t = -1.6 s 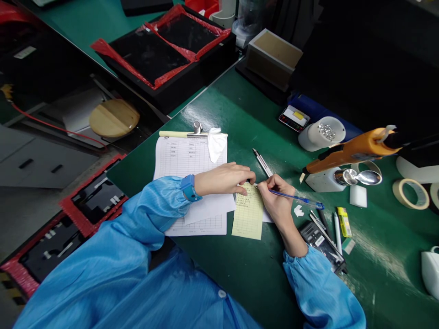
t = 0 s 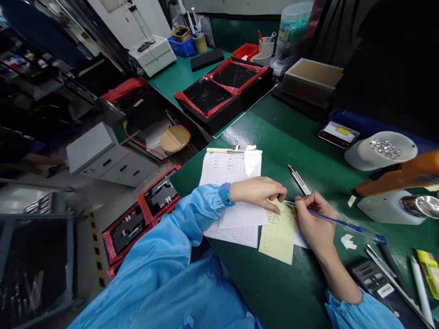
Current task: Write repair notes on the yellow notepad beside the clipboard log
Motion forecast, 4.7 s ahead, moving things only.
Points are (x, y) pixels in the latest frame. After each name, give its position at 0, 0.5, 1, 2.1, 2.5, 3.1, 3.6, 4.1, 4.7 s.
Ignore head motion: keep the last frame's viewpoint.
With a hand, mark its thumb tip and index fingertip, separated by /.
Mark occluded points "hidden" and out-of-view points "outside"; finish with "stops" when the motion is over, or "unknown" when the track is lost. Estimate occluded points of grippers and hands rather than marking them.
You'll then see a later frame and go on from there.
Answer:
blue ballpoint pen: (331, 219) (326, 220) (322, 221) stops
right hand: (295, 197)/(303, 211) (291, 196)/(300, 212) (290, 200)/(300, 215) stops

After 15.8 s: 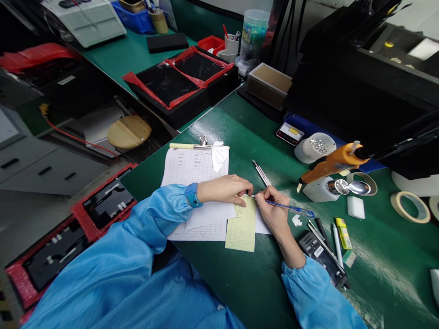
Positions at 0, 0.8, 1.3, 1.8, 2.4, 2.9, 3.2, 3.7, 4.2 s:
blue ballpoint pen: (283, 206) (282, 206) (282, 205) (282, 205) (282, 206) (282, 205) (283, 206) (283, 205) (293, 203)

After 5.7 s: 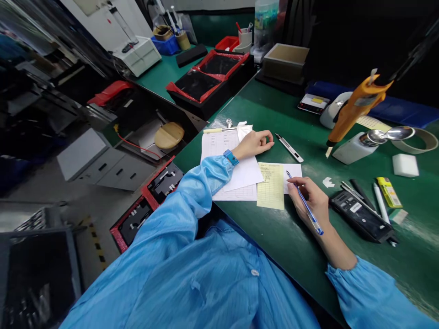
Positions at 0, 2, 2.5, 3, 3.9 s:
left hand: (271, 144)/(268, 144) (277, 138)/(275, 135) (273, 137)/(271, 135) (268, 138)/(266, 138) (268, 140)/(266, 142)

